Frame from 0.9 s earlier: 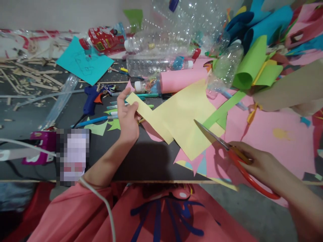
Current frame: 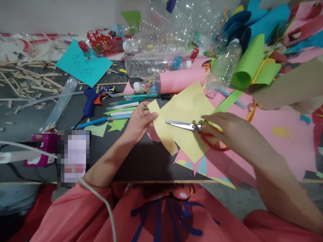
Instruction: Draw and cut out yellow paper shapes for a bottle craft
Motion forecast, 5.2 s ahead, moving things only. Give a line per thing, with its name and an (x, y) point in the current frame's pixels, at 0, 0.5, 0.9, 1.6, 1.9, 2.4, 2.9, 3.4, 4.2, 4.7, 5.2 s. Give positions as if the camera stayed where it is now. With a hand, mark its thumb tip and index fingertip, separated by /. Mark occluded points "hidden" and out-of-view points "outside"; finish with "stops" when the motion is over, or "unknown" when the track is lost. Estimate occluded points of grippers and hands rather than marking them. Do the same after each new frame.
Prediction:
yellow paper strip: (163, 128) (159, 140) (166, 127) (164, 127) (165, 133) (162, 127) (163, 127) (163, 126) (163, 125) (165, 114) (166, 110)
left hand: (162, 115)/(153, 107) (166, 115)/(156, 116) (165, 118)/(163, 128) (166, 120)/(159, 130) (172, 124)/(168, 131) (173, 121)/(165, 122) (172, 121)/(168, 121) (172, 122)/(165, 122) (173, 121)/(167, 123) (164, 115)/(158, 113) (157, 112)/(153, 108)
right hand: (201, 127)/(195, 123) (161, 144)/(160, 146) (163, 133)/(166, 141) (170, 125)/(175, 132) (171, 117)/(173, 119) (168, 113)/(170, 117) (168, 115)/(172, 118) (169, 113)/(173, 117) (169, 112)/(172, 118) (173, 108)/(177, 114) (175, 106)/(182, 114)

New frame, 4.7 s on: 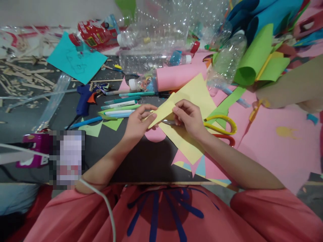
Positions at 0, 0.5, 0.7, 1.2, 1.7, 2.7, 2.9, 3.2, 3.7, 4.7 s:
yellow paper strip: (163, 113) (163, 109) (162, 108) (162, 107) (162, 106) (163, 105) (163, 105) (164, 106) (167, 114) (173, 112)
left hand: (161, 114)/(155, 112) (154, 111)/(150, 106) (151, 107)/(147, 104) (150, 105)/(146, 102) (148, 106)/(138, 100) (147, 105)/(148, 104) (147, 106)/(148, 104) (147, 107)/(148, 103) (163, 122)/(156, 104) (159, 115)/(159, 112)
right hand: (170, 107)/(175, 113) (172, 105)/(180, 113) (172, 105)/(181, 113) (174, 105)/(181, 113) (175, 104)/(182, 112) (177, 104)/(182, 112) (177, 103)/(182, 111) (176, 105)/(182, 113) (166, 115)/(182, 120) (170, 120)/(169, 121)

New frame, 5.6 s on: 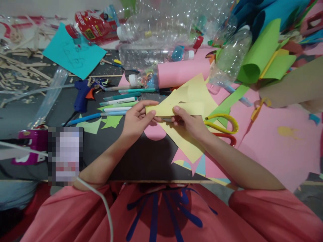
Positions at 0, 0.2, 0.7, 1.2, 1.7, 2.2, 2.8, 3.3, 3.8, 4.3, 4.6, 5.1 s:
yellow paper strip: (174, 110) (175, 113) (176, 111) (176, 111) (176, 111) (176, 111) (176, 111) (179, 108) stops
left hand: (159, 112)/(157, 104) (161, 114)/(158, 107) (160, 110)/(158, 106) (159, 109)/(159, 105) (159, 107)/(159, 105) (159, 107)/(157, 105) (160, 108)/(157, 104) (159, 109)/(149, 109) (158, 106)/(148, 110) (156, 109)/(148, 110) (154, 107)/(146, 107) (157, 112)/(146, 111)
right hand: (172, 106)/(174, 120) (169, 109)/(174, 121) (167, 108)/(176, 120) (168, 107)/(175, 119) (167, 108)/(175, 117) (168, 108)/(174, 116) (167, 108)/(173, 115) (170, 106)/(176, 115) stops

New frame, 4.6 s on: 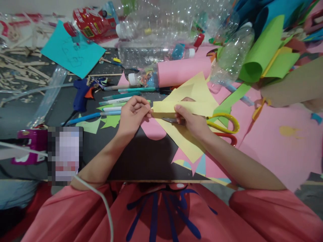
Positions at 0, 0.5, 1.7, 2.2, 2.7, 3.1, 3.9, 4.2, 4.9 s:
yellow paper strip: (181, 107) (180, 108) (171, 107) (165, 110) (163, 117) (163, 117) (168, 110) (168, 110) (165, 109)
left hand: (154, 106)/(146, 107) (157, 111)/(146, 110) (161, 108)/(161, 117) (164, 111)/(162, 117) (170, 117)/(167, 119) (170, 118)/(166, 117) (161, 111)/(164, 114) (165, 111)/(161, 119) (161, 107)/(157, 117)
right hand: (173, 104)/(179, 112) (172, 105)/(179, 114) (177, 107)/(180, 107) (176, 110)/(174, 113) (170, 113)/(173, 118) (169, 113)/(177, 121) (174, 107)/(181, 117) (174, 107)/(182, 118) (174, 106)/(179, 116)

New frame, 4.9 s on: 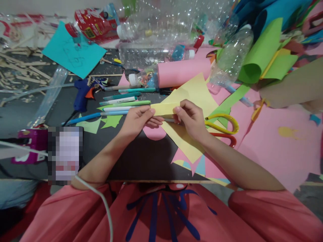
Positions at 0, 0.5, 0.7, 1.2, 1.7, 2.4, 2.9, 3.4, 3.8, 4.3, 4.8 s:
left hand: (161, 108)/(157, 117) (159, 107)/(155, 116) (160, 107)/(154, 117) (157, 107)/(151, 117) (152, 109)/(155, 113) (158, 106)/(154, 118) (156, 108)/(155, 119) (154, 107)/(149, 114) (154, 107)/(150, 107) (157, 107)/(149, 110) (154, 104)/(149, 107)
right hand: (174, 106)/(179, 116) (173, 107)/(178, 117) (174, 107)/(177, 117) (172, 108)/(175, 113) (173, 107)/(174, 107) (173, 105)/(175, 105) (171, 106)/(175, 110) (171, 107)/(175, 109) (171, 108)/(173, 108) (170, 110)/(171, 111) (170, 108)/(173, 114)

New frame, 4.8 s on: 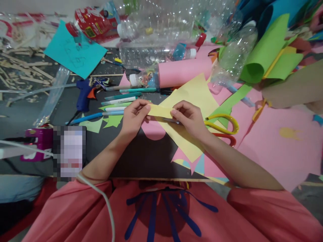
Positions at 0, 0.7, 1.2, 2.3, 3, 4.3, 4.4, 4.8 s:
yellow paper strip: (160, 112) (157, 111) (163, 121) (160, 117) (158, 105) (164, 105) stops
left hand: (154, 104)/(149, 107) (152, 104)/(145, 100) (165, 128)/(164, 102) (156, 106)/(158, 110) (166, 120)/(165, 119) (171, 118)/(168, 123) stops
right hand: (170, 110)/(173, 115) (170, 112)/(173, 117) (167, 122)/(167, 122) (160, 123)/(166, 113) (154, 104)/(167, 110) (155, 111)/(170, 115) (156, 111)/(171, 115) (159, 112)/(170, 117)

